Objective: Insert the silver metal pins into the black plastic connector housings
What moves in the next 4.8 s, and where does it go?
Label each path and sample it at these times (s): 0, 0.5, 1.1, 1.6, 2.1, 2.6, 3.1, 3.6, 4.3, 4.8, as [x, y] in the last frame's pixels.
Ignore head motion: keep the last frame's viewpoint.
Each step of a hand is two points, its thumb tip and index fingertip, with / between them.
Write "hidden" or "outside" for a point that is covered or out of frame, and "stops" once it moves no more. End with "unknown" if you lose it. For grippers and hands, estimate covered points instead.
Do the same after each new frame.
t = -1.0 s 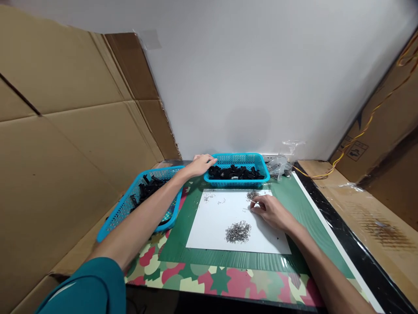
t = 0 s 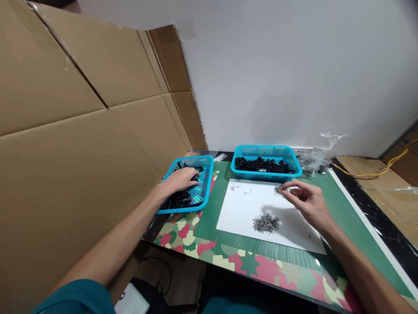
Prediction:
black plastic connector housing: hidden [183, 161] [257, 197] [256, 206] [257, 202] [256, 192] [260, 187] [263, 191] [265, 194] [268, 195]
silver metal pin: hidden hidden hidden [271, 194] [271, 192] [282, 186] [272, 195] [269, 206] hidden hidden
left hand: [203, 184]/[198, 182] [193, 157]/[189, 161] [272, 184]/[269, 187] [273, 194]/[272, 198] [271, 190]/[270, 195] [263, 194]/[267, 180] [260, 199]/[266, 174] [261, 202]/[271, 177] [262, 205]/[273, 179] [261, 210]/[275, 180]
right hand: [282, 191]/[282, 193] [283, 189]/[285, 191] [279, 189]/[278, 192] [272, 195]/[272, 196] [273, 192]/[273, 194] [281, 188]/[281, 188] [276, 197]/[272, 198] [274, 206]/[269, 206] stops

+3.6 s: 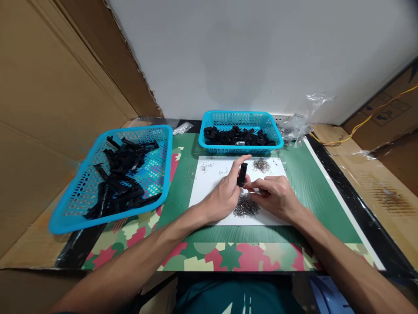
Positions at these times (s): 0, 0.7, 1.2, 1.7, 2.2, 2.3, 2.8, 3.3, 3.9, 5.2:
black plastic connector housing: [242, 175] [245, 178] [248, 179] [245, 181] [255, 177] [254, 178] [253, 183] [248, 187] [247, 186] [239, 163]
left hand: [240, 189]/[251, 157] [240, 191]/[254, 159] [240, 197]/[257, 161] [248, 202]/[253, 158] [253, 187]/[252, 163] [251, 184]/[250, 174] [247, 189]/[248, 185] [248, 190]/[250, 189] [246, 191]/[246, 193] [242, 172]/[241, 171]
right hand: [254, 190]/[248, 191] [253, 190]/[248, 191] [252, 188]/[245, 192] [253, 187]/[246, 190] [257, 178]/[254, 180] [255, 178]/[253, 180] [260, 173]/[251, 171] [253, 175]/[256, 184] [249, 179]/[252, 186] [256, 179]/[253, 182]

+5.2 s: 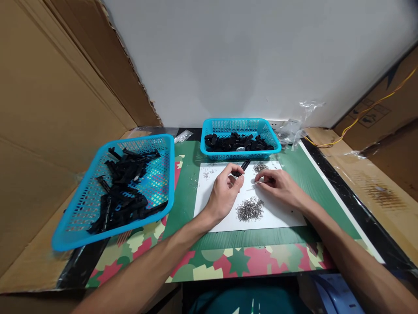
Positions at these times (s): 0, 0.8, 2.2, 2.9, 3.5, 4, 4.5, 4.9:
left hand: [246, 177]/[244, 175] [246, 177]/[244, 176] [243, 171]/[243, 175] [243, 174]/[244, 176] [246, 176]/[247, 179] [247, 177]/[247, 181] stops
right hand: [259, 182]/[256, 185] [256, 196]/[257, 200] [256, 193]/[257, 199] [265, 187]/[266, 188] [270, 174]/[271, 176] [269, 173]/[269, 178] [272, 171]/[270, 174] [270, 174]/[270, 178]

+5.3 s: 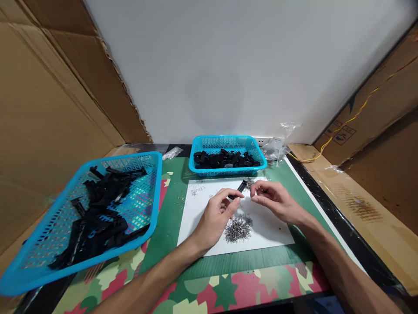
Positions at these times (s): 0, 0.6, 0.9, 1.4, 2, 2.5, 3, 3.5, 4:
black plastic connector housing: [239, 189] [237, 197] [238, 194] [243, 203] stops
silver metal pin: hidden hidden [239, 204] [251, 194] [250, 199] stops
left hand: [242, 198]/[243, 199] [243, 201]/[236, 208] [243, 202]/[234, 211] [241, 202]/[244, 203] [244, 207]/[244, 212] [243, 206]/[243, 213] stops
right hand: [251, 196]/[253, 199] [240, 203]/[239, 208] [240, 205]/[238, 209] [252, 195]/[253, 198] [253, 202]/[255, 205] [252, 202]/[252, 205] stops

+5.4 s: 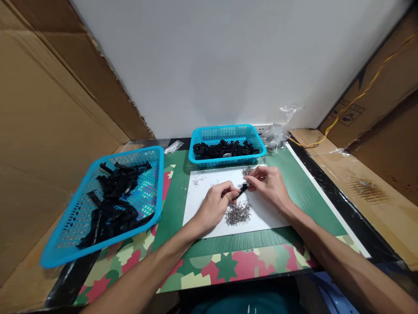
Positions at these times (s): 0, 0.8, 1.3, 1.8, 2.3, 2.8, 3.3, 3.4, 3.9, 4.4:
black plastic connector housing: [241, 190] [226, 169] [228, 172] [229, 173] [230, 174] stops
left hand: [239, 190]/[237, 200] [230, 180]/[233, 178] [231, 182]/[236, 186] [232, 183]/[238, 188] [233, 183]/[238, 188] [234, 184]/[239, 189] [234, 184]/[240, 190] [235, 185]/[240, 190] [242, 188]/[242, 189] [238, 188]/[238, 191]
right hand: [245, 175]/[249, 181] [257, 175]/[259, 178] [263, 177]/[265, 180] [261, 175]/[265, 178] [264, 175]/[267, 178] [265, 174]/[269, 179] [263, 177]/[268, 180] [261, 174]/[267, 177] [237, 183]/[238, 186] [241, 184]/[239, 188]

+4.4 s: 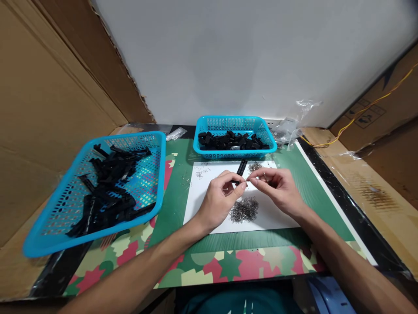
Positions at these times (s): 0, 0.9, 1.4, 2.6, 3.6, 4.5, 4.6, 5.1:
black plastic connector housing: [241, 170] [242, 169] [233, 159] [190, 132] hidden hidden hidden hidden
black plastic connector housing: hidden hidden hidden hidden [132, 155] [240, 187] [242, 187] [244, 186]
silver metal pin: [248, 180] hidden hidden hidden hidden [258, 175] [255, 178] [253, 180]
left hand: [247, 184]/[246, 187] [244, 181]/[237, 163] [234, 169]/[231, 157] [192, 134]/[189, 140] [134, 158]/[129, 161] [240, 193]/[246, 188] [243, 194]/[248, 186] [240, 191]/[248, 184]
right hand: [251, 180]/[248, 184] [256, 183]/[255, 187] [259, 183]/[258, 188] [257, 184]/[255, 188] [259, 184]/[256, 188] [259, 178]/[260, 182] [258, 180]/[257, 184] [256, 182]/[256, 187]

